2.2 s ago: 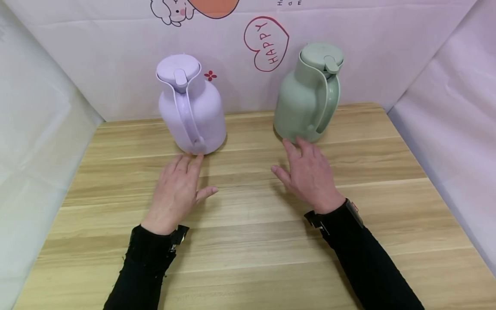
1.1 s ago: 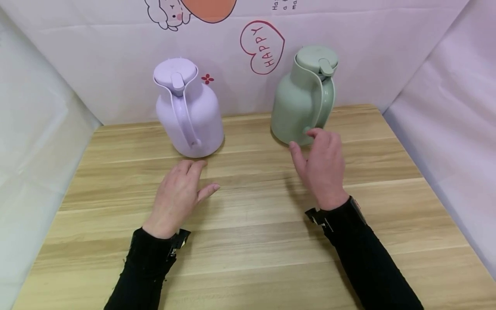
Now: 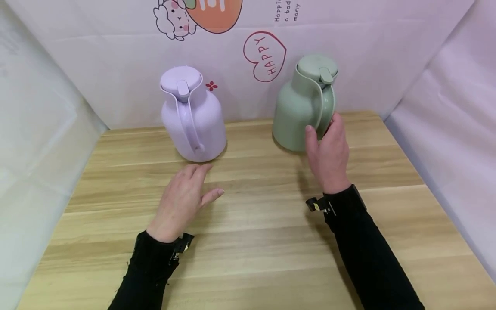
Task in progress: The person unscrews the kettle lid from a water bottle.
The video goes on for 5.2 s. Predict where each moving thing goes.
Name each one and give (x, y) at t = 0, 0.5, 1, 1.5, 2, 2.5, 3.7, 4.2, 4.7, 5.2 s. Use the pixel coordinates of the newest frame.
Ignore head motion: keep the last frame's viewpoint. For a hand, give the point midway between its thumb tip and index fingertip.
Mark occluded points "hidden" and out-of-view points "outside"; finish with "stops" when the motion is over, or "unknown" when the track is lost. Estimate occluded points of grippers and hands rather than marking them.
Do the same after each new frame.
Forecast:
green kettle: (302, 108) (303, 110) (305, 111) (303, 115) (300, 120) (292, 126) (285, 135) (281, 139) (278, 141) (276, 144)
green kettle lid: (318, 67) (318, 68) (319, 71) (315, 73) (310, 78) (302, 85) (290, 96) (284, 99) (281, 101) (278, 105)
left hand: (222, 177) (225, 175) (234, 171) (245, 162) (255, 154) (263, 147) (268, 141) (263, 142) (260, 143) (258, 146)
right hand: (323, 119) (325, 117) (322, 118) (319, 121) (311, 130) (304, 140) (291, 154) (287, 157) (284, 161) (282, 165)

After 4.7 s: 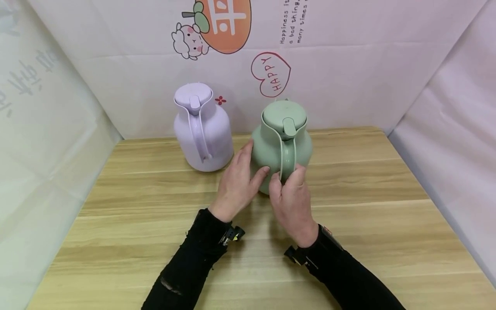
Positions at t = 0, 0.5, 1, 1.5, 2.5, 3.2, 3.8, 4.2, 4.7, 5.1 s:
green kettle: (281, 151) (279, 153) (277, 156) (275, 160) (273, 163) (273, 163) stops
green kettle lid: (284, 115) (282, 118) (279, 121) (277, 124) (276, 127) stops
left hand: (265, 153) (262, 156) (260, 158) (258, 162) (256, 166) (256, 166) (256, 165) (252, 146) (281, 124) (300, 129)
right hand: (287, 169) (285, 174) (284, 176) (282, 181) (281, 187) (279, 187) (278, 187) (278, 184) stops

